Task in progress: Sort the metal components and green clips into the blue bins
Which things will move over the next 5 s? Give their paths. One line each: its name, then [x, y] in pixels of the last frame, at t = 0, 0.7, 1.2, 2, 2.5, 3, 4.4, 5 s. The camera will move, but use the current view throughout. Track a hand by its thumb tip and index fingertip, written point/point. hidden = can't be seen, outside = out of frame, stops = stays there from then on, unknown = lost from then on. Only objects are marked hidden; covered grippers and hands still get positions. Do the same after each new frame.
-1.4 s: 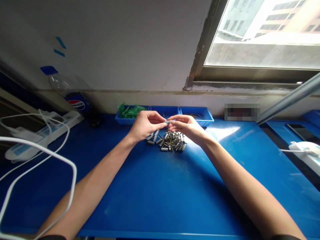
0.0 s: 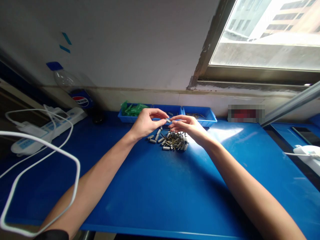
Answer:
left hand: [169, 121]/[168, 119] [164, 124]/[165, 124] [164, 122]/[164, 122] [164, 122]/[164, 121] [164, 123]/[163, 122] [164, 123]/[164, 121] [162, 124]/[162, 123] [151, 134]/[152, 132]
right hand: [173, 121]/[170, 121] [190, 111]/[188, 109] [248, 123]/[255, 118] [252, 125]/[258, 123] [251, 125]/[256, 122] [252, 124]/[258, 122] [249, 123]/[255, 118] unknown

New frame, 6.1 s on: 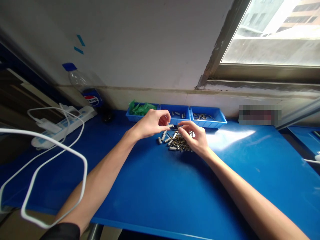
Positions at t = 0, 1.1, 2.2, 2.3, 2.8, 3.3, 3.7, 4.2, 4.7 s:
silver metal cylinder: hidden [165, 126] [181, 114] [182, 115] hidden hidden hidden hidden hidden
silver metal cylinder: hidden hidden hidden hidden [167, 128] [173, 123] [176, 126] hidden hidden
left hand: [170, 129]/[168, 125] [160, 132]/[167, 128] [167, 131]/[168, 130] [165, 131]/[166, 131] [164, 132]/[166, 131] [172, 126]/[176, 118] [175, 132]/[173, 124] [168, 139]/[168, 134] [160, 137]/[165, 136]
right hand: [179, 129]/[179, 129] [185, 121]/[183, 120] [183, 120]/[182, 115] [184, 120]/[183, 114] [185, 122]/[183, 121] [182, 124]/[180, 123] [180, 125]/[177, 121] [184, 121]/[181, 119] [183, 123]/[181, 121]

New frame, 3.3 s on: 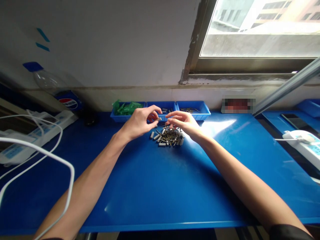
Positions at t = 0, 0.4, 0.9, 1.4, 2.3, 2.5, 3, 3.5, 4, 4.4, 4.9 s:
silver metal cylinder: [152, 135] [152, 135] [154, 132] [151, 132] [163, 111] hidden hidden hidden hidden hidden hidden
silver metal cylinder: hidden hidden hidden hidden hidden [156, 127] [160, 119] [162, 123] hidden hidden hidden
thin metal screw: hidden hidden hidden hidden hidden hidden hidden hidden hidden [159, 124] [171, 115]
left hand: [159, 123]/[162, 115] [162, 128]/[159, 121] [156, 136]/[156, 131] [148, 135]/[154, 133] [157, 125]/[160, 124] [155, 128]/[157, 129] [155, 124]/[163, 121] [163, 125]/[164, 117] [155, 131]/[159, 133] [157, 126]/[157, 127] [163, 124]/[166, 123]
right hand: [168, 120]/[166, 118] [165, 120]/[164, 117] [169, 117]/[167, 114] [169, 118]/[167, 117] [167, 119]/[166, 113] [169, 117]/[168, 111] [170, 118]/[169, 116] [165, 124]/[164, 122] [170, 116]/[169, 112] [169, 118]/[168, 117] [172, 116]/[173, 115]

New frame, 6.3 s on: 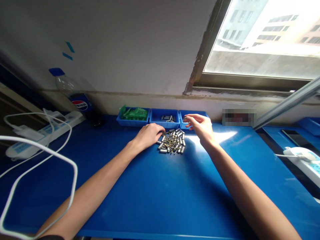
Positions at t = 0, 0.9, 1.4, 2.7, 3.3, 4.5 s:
thin metal screw: hidden hidden hidden [171, 128] [187, 117] hidden
left hand: [161, 133]/[165, 132] [167, 130]/[169, 126] [167, 131]/[168, 129] [172, 130]/[169, 129] [161, 134]/[166, 132] [158, 139]/[159, 142]
right hand: [185, 117]/[184, 117] [173, 129]/[173, 129] [175, 127]/[175, 126] [174, 127]/[173, 126] [188, 115]/[189, 114] [188, 117]/[188, 116]

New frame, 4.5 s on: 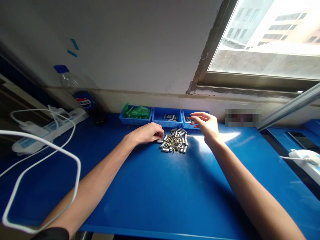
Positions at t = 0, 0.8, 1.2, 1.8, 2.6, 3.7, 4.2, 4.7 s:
thin metal screw: hidden [172, 128] [190, 117] hidden hidden hidden hidden hidden
silver metal cylinder: [159, 141] [159, 141] [159, 141] [159, 141] [161, 138] [171, 129] hidden hidden
silver metal cylinder: hidden hidden hidden hidden hidden hidden [166, 132] [171, 126]
left hand: [160, 138]/[161, 141] [171, 129]/[169, 130] [165, 139]/[166, 140] [167, 131]/[167, 132] [160, 142]/[161, 140] [169, 129]/[170, 128] [163, 135]/[167, 135] [170, 128]/[171, 122]
right hand: [191, 117]/[191, 116] [177, 129]/[175, 128] [190, 117]/[190, 115] [183, 123]/[181, 121] [193, 112]/[192, 113] [173, 127]/[172, 127] [178, 123]/[177, 118] [175, 126]/[173, 124]

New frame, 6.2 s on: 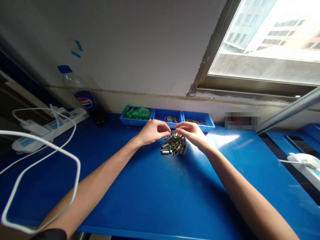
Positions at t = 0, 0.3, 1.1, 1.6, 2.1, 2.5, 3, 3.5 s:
thin metal screw: hidden hidden hidden hidden hidden [171, 127] [186, 122] hidden
left hand: [171, 135]/[170, 134] [173, 134]/[171, 130] [170, 133]/[172, 126] [172, 134]/[172, 126] [159, 135]/[163, 135] [169, 129]/[168, 129] [168, 135]/[171, 134] [167, 135]/[172, 135]
right hand: [176, 130]/[174, 129] [177, 129]/[175, 127] [183, 123]/[182, 122] [174, 132]/[173, 130] [179, 126]/[178, 122] [175, 129]/[174, 127] [186, 120]/[185, 119] [187, 124]/[186, 120]

